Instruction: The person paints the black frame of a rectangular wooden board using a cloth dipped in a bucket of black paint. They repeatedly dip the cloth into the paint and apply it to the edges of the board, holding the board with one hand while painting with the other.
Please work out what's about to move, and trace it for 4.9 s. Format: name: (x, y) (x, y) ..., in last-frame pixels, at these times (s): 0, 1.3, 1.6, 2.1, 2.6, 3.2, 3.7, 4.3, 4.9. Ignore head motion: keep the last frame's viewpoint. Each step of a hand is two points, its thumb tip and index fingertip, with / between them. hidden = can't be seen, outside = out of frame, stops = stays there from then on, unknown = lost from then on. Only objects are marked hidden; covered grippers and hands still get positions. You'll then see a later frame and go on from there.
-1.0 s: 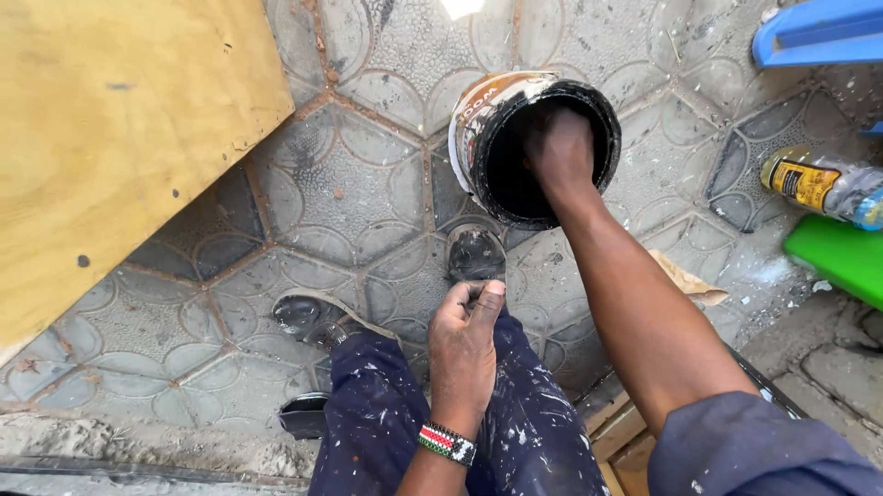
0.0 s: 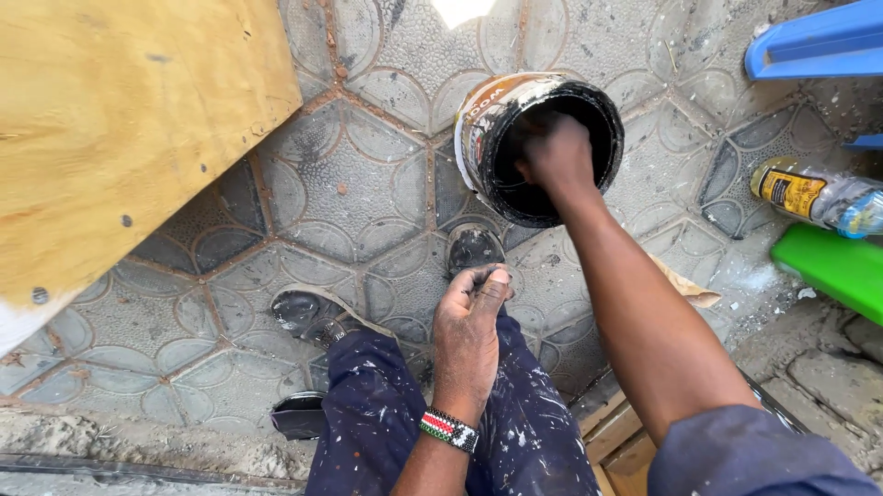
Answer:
orange cloth soaked in black paint: (526, 154) (538, 182) (555, 194) (589, 289) hidden outside hidden hidden hidden
left hand: (498, 269)/(507, 267) (486, 285)/(496, 290) (482, 287)/(492, 296) outside unknown
right hand: (530, 146)/(526, 150) (530, 182)/(529, 174) (546, 179)/(550, 184) (585, 277)/(531, 200) unknown

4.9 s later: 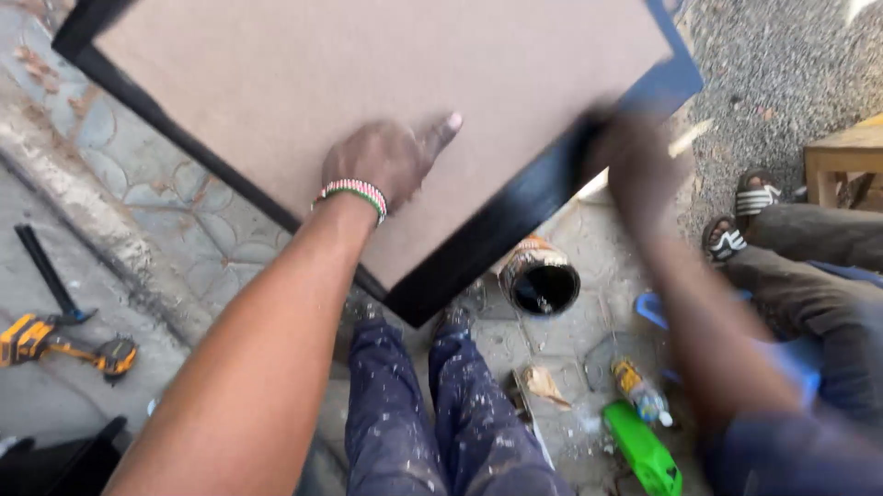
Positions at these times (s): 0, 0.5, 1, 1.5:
orange cloth soaked in black paint: (590, 135) (349, 319) (536, 318) (530, 287)
left hand: (456, 117)/(411, 186) (462, 118)/(415, 195) (526, 370)/(490, 392) (511, 338)/(508, 340)
right hand: (626, 144)/(614, 156) (355, 334)/(363, 326) (536, 317)/(537, 310) (532, 284)/(529, 289)

